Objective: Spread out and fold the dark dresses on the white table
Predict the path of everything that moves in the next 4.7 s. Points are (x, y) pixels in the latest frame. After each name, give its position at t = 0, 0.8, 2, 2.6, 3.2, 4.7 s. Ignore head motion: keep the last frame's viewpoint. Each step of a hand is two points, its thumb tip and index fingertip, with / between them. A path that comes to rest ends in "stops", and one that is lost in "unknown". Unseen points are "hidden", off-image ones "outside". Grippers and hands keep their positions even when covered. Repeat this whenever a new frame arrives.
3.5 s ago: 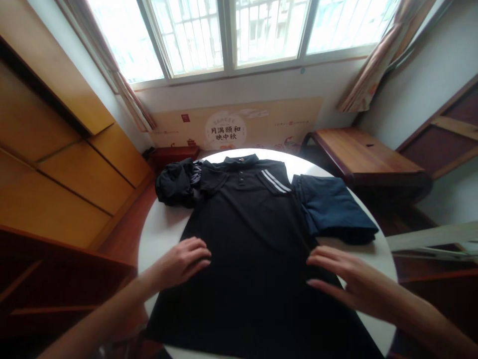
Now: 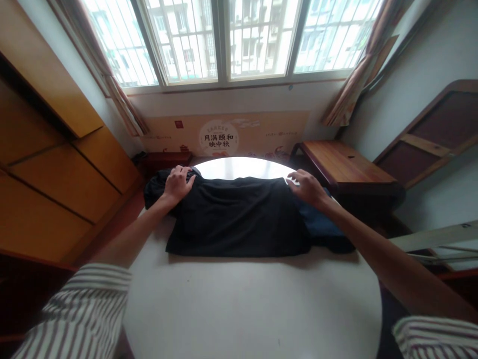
black polo shirt: (239, 215) (236, 225) (233, 292) (235, 290) (233, 288) (216, 254)
crumpled pile of dark clothes: (161, 185) (161, 185) (177, 183) stops
left hand: (194, 180)/(192, 177) (167, 261)/(188, 254) (200, 189)/(198, 183) (198, 237)/(199, 222) (176, 254)/(172, 246) (178, 227)/(179, 215)

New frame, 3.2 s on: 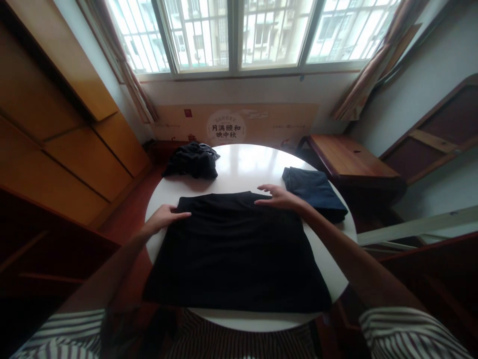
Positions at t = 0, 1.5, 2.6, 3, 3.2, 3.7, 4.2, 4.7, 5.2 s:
black polo shirt: (235, 246) (221, 223) (220, 222) (222, 224) (222, 222) (215, 222) (216, 223) stops
left hand: (190, 215)/(186, 213) (190, 199)/(191, 190) (220, 179)/(223, 179) (239, 182)/(237, 183) (239, 179)/(238, 181) (186, 185)/(188, 183) (183, 181)/(181, 184) (219, 196)/(226, 189) (233, 194)/(238, 188)
right hand: (256, 203)/(256, 191) (257, 212)/(262, 198) (213, 259)/(205, 235) (262, 199)/(267, 193) (271, 201)/(267, 189) (213, 222)/(211, 215) (193, 239)/(183, 223) (193, 248)/(184, 228) (218, 228)/(213, 230)

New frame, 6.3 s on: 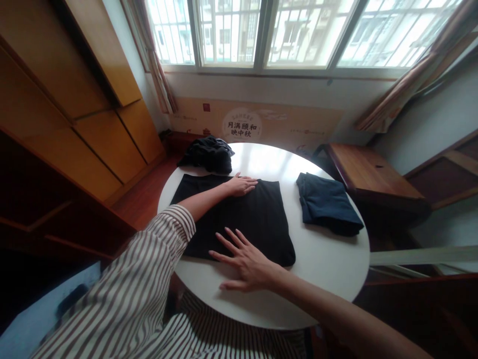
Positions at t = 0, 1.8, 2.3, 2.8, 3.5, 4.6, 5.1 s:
black polo shirt: (230, 216) (228, 214) (229, 223) (236, 229) (240, 226) (278, 222) (276, 220)
left hand: (254, 188)/(259, 184) (158, 233)/(180, 225) (158, 181)/(163, 183) (201, 177)/(201, 175) (184, 206)/(178, 204) (320, 255)/(314, 224) (293, 269)/(301, 252)
right hand: (221, 292)/(209, 254) (291, 248)/(273, 238) (361, 179)/(346, 171) (255, 191)/(252, 182) (228, 270)/(217, 242) unknown

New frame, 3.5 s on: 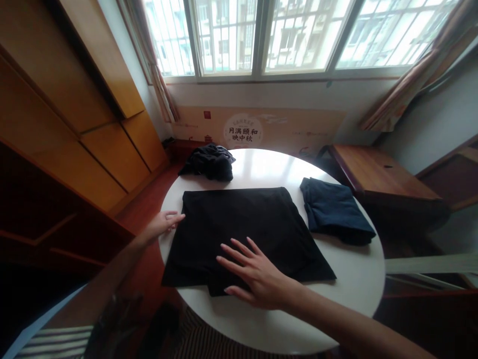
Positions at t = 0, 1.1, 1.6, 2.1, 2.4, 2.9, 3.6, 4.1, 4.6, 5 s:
black polo shirt: (243, 237) (283, 233) (281, 230) (280, 235) (282, 236) (280, 233) (272, 227) (276, 226) (273, 229) (273, 230)
left hand: (185, 216)/(180, 214) (330, 270)/(321, 234) (301, 285)/(309, 266) (259, 191)/(256, 186) (265, 203)/(262, 196) (281, 265)/(285, 257) (260, 194)/(257, 187) (262, 280)/(272, 260) (255, 286)/(265, 278) (243, 268)/(246, 275)

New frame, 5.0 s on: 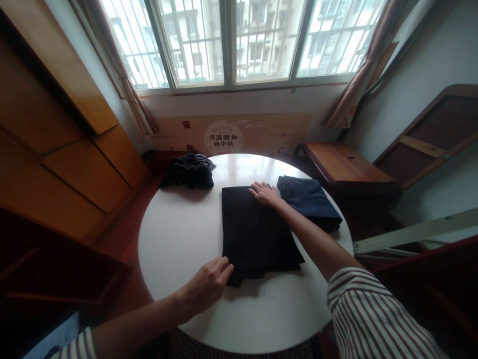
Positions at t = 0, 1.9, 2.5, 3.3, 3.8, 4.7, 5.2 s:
black polo shirt: (255, 229) (253, 219) (247, 201) (249, 233) (249, 233) (248, 232) (249, 237)
left hand: (228, 272)/(232, 279) (228, 164)/(227, 163) (214, 231)/(226, 231) (265, 188)/(257, 192) (271, 187)/(267, 189) (277, 202)/(278, 196) (271, 191)/(274, 187)
right hand: (249, 190)/(251, 185) (258, 177)/(262, 174) (293, 228)/(276, 219) (263, 226)/(272, 210) (278, 249)/(273, 242) (258, 263)/(255, 251) (256, 297)/(245, 273)

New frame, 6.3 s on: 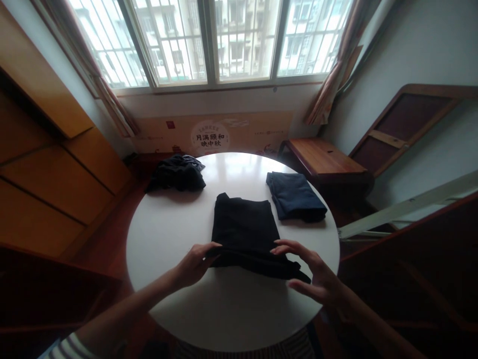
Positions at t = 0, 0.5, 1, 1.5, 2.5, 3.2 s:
black polo shirt: (245, 234) (247, 234) (245, 215) (245, 215) (242, 213) (238, 223)
left hand: (217, 255)/(222, 255) (217, 242)/(215, 249) (227, 206)/(224, 200) (216, 214)/(216, 200) (223, 180)/(225, 182) (223, 223)/(223, 207)
right hand: (288, 282)/(280, 244) (277, 268)/(280, 264) (264, 207)/(260, 206) (265, 205)/(270, 197) (262, 191)/(257, 193) (252, 234)/(247, 215)

